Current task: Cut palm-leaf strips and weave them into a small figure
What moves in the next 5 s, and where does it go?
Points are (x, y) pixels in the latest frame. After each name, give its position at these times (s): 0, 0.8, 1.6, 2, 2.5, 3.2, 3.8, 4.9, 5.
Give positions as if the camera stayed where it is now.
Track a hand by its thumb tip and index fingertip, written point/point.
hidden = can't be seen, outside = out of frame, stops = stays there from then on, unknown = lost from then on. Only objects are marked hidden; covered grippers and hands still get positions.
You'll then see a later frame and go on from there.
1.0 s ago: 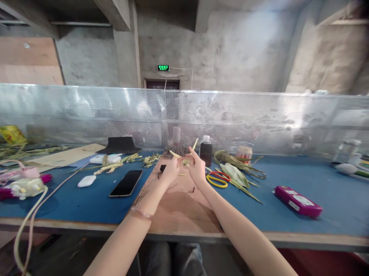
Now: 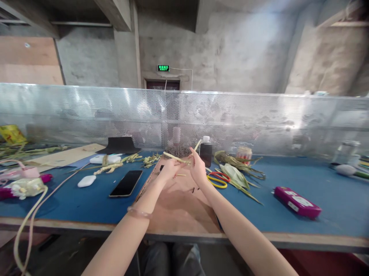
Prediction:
left hand: (189, 164)/(185, 166) (180, 157)/(181, 166) (176, 154)/(178, 163) (181, 157)/(180, 162) (182, 161)/(181, 164) (184, 163)/(185, 163) (181, 163)/(183, 157) (182, 164)/(181, 164) (182, 165)/(181, 166)
right hand: (194, 159)/(190, 148) (182, 161)/(181, 161) (184, 163)/(182, 163) (183, 161)/(180, 161) (182, 161)/(181, 159) (185, 161)/(184, 160) (185, 160)/(182, 158) (186, 165)/(183, 152) (186, 165)/(184, 151)

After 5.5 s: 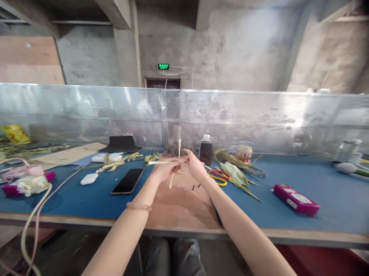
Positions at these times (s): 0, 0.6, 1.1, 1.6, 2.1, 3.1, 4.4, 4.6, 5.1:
partly woven palm-leaf figure: (179, 161) (183, 162) (184, 161) (181, 159) (183, 157) (180, 161) (185, 160) stops
right hand: (189, 163)/(183, 150) (186, 157)/(184, 160) (184, 158)/(184, 163) (181, 159)/(180, 162) (181, 158)/(181, 160) (179, 164)/(179, 163) (184, 159)/(186, 164) (184, 159)/(187, 164) (187, 156)/(185, 160)

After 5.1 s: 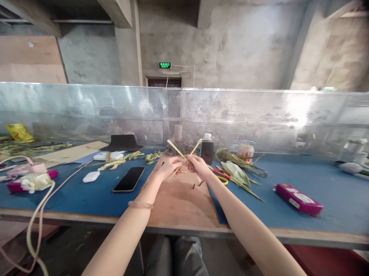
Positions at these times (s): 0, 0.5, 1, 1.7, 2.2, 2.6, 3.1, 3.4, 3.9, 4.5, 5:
right hand: (188, 155)/(186, 159) (188, 158)/(186, 161) (185, 163)/(183, 161) (185, 162)/(183, 160) (184, 160)/(184, 161) (186, 158)/(187, 161) (186, 157)/(185, 160) (187, 156)/(187, 159) (186, 157)/(186, 161) (186, 160)/(186, 161) (183, 164)/(179, 163)

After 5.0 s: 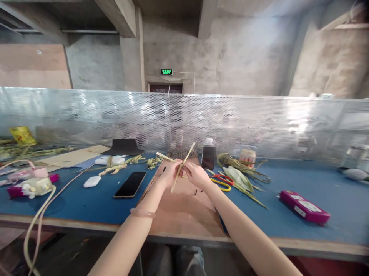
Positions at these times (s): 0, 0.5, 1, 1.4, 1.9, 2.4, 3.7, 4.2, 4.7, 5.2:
partly woven palm-leaf figure: (182, 163) (183, 163) (184, 163) (186, 160) (188, 161) (187, 165) (184, 171) (184, 165) (183, 164) (186, 163)
left hand: (183, 162)/(182, 164) (184, 162)/(184, 165) (183, 159)/(187, 160) (180, 158)/(187, 159) (185, 163)/(186, 164) (187, 167)/(188, 169) (184, 174)/(185, 173) (183, 168)/(186, 166) unknown
right hand: (185, 168)/(181, 167) (186, 170)/(183, 170) (187, 169)/(186, 171) (190, 163)/(188, 165) (193, 163)/(194, 166) (191, 166)/(191, 168) (184, 172)/(182, 172) (185, 167)/(182, 165) (183, 167)/(182, 159) (185, 164)/(184, 158)

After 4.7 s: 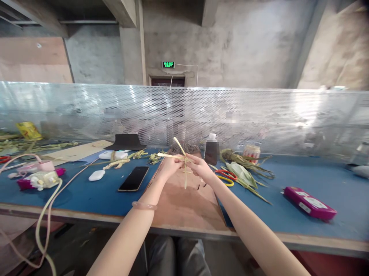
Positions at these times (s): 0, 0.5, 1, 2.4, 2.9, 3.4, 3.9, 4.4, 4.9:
right hand: (186, 163)/(185, 154) (188, 160)/(186, 154) (191, 159)/(187, 154) (184, 164)/(183, 159) (187, 167)/(185, 157) (186, 161)/(184, 159) (190, 158)/(196, 151) (198, 157)/(194, 154) (193, 157)/(189, 156)

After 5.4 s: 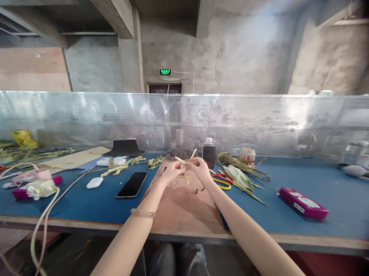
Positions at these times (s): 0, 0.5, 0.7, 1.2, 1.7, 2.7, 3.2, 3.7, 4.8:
right hand: (188, 163)/(190, 161) (190, 163)/(192, 151) (190, 163)/(186, 158) (189, 164)/(183, 158) (193, 164)/(186, 160) (189, 164)/(186, 162) (190, 161)/(186, 154) (190, 162)/(193, 150) (191, 161)/(189, 162)

